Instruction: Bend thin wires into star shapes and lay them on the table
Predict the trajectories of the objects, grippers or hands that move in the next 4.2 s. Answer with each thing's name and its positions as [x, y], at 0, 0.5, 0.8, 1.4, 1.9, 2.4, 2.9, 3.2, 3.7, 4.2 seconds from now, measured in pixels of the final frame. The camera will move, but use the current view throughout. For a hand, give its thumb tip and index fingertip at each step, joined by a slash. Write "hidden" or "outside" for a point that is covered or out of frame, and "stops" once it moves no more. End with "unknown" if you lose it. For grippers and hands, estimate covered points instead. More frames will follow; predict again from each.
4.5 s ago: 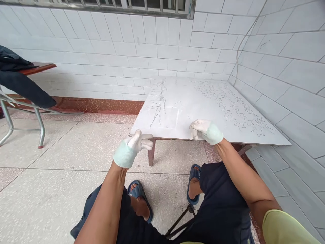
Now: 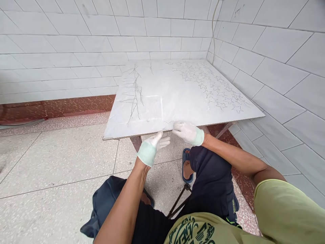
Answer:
thin wire, star-shaped or unbent: [170, 127] [169, 128] [168, 131] [159, 132] [146, 137] [146, 140] [149, 141] [153, 144] [156, 143] [157, 140]
left hand: [165, 130]/[165, 135] [167, 129]/[167, 131] [167, 130]/[166, 132] [158, 134]/[159, 137] [141, 139]/[143, 137] [142, 142]/[146, 143] [146, 142]/[147, 148] [151, 151]/[148, 155] [148, 146]/[145, 156] [139, 140]/[149, 151]
right hand: [174, 132]/[174, 134] [172, 133]/[174, 136] [171, 134]/[172, 136] [156, 126]/[159, 132] [143, 135]/[149, 137] [145, 136]/[150, 141] [146, 137]/[152, 144] [152, 138]/[157, 143] [154, 132]/[158, 137] [156, 133]/[155, 138]

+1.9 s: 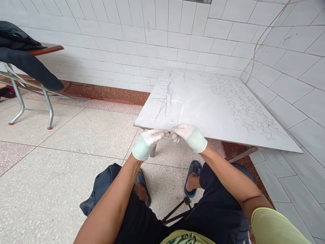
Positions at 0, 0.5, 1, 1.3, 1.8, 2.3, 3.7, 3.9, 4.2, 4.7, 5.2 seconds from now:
thin wire, star-shaped or unbent: [170, 133] [169, 135] [172, 138] [174, 141] [177, 141] [178, 138] [176, 138] [183, 133] [179, 134] [177, 133] [173, 135]
left hand: [165, 133]/[166, 133] [166, 136]/[167, 139] [170, 137]/[167, 143] [172, 146]/[166, 150] [171, 141]/[164, 150] [165, 133]/[169, 146] [170, 139]/[173, 147] [161, 129]/[170, 136] [170, 141]/[170, 133] unknown
right hand: [170, 130]/[172, 134] [169, 132]/[172, 138] [171, 133]/[173, 141] [175, 136]/[177, 141] [178, 131]/[179, 136] [179, 132]/[177, 136] [178, 132]/[178, 137] [186, 125]/[185, 130] [182, 128]/[182, 133] [179, 128]/[178, 134] [174, 128]/[172, 140]

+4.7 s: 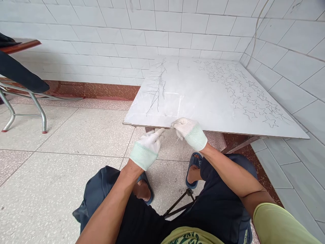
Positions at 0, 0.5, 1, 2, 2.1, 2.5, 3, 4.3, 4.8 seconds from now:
thin wire, star-shaped or unbent: [171, 129] [166, 132] [162, 135] [162, 135] [162, 135] [162, 134] [163, 136] [167, 136] [163, 142]
right hand: [172, 123]/[172, 130] [166, 124]/[165, 137] [161, 136]/[165, 144] [159, 138]/[166, 145] [160, 138]/[166, 145] [165, 136]/[163, 136] [168, 134]/[165, 139] [168, 136]/[166, 137] [172, 142]/[165, 140]

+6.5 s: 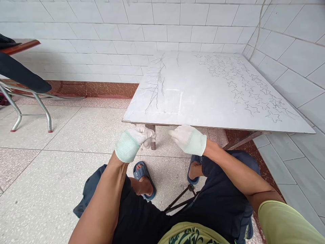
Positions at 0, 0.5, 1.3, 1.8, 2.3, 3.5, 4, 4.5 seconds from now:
thin wire, star-shaped or unbent: [161, 134] [154, 134] [158, 137] [153, 132] [156, 131] [153, 145] [154, 142] [150, 141]
left hand: [155, 135]/[148, 143] [145, 131]/[140, 142] [156, 136]/[150, 144] [144, 129]/[135, 142] [147, 128]/[138, 141] [150, 138]/[146, 143] [154, 139]/[149, 145] [147, 136]/[141, 144]
right hand: [173, 138]/[171, 137] [166, 137]/[174, 131] [169, 145]/[161, 137] [172, 127]/[166, 136] [166, 139]/[167, 131] [161, 149]/[156, 147] [164, 149]/[157, 145] [163, 142]/[160, 151]

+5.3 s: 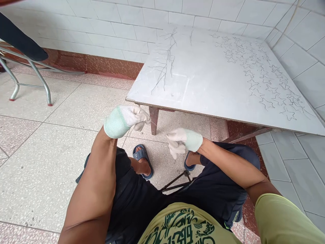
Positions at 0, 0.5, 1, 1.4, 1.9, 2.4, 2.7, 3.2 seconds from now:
thin wire, star-shaped or unbent: [158, 128] [154, 122] [155, 125] [155, 121] [157, 112] [157, 107] [157, 99] [190, 48]
left hand: [152, 119]/[147, 123] [143, 116]/[140, 119] [148, 114]/[145, 120] [143, 106]/[146, 118] [138, 102]/[143, 106] [138, 105]/[141, 103] [126, 94]/[129, 93] [133, 100]/[139, 104]
right hand: [165, 136]/[177, 146] [171, 122]/[171, 145] [165, 136]/[171, 142] [161, 135]/[169, 140] [170, 125]/[170, 132] [173, 127]/[172, 134] [173, 121]/[175, 131] [197, 77]/[195, 85]

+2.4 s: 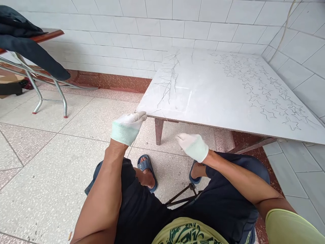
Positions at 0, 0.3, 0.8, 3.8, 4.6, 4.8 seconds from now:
thin wire, star-shaped or unbent: [162, 119] [163, 112] [192, 68] hidden hidden hidden
thin wire star: hidden hidden hidden [197, 117] [179, 116] [169, 116]
left hand: [146, 117]/[148, 115] [137, 108]/[138, 107] [142, 113]/[147, 116] [179, 135]/[175, 144] [166, 122]/[165, 123] [165, 122]/[166, 123]
right hand: [178, 137]/[177, 144] [178, 132]/[180, 141] [199, 91]/[197, 98] [201, 125]/[198, 127] [177, 115]/[174, 113] [169, 116]/[169, 123]

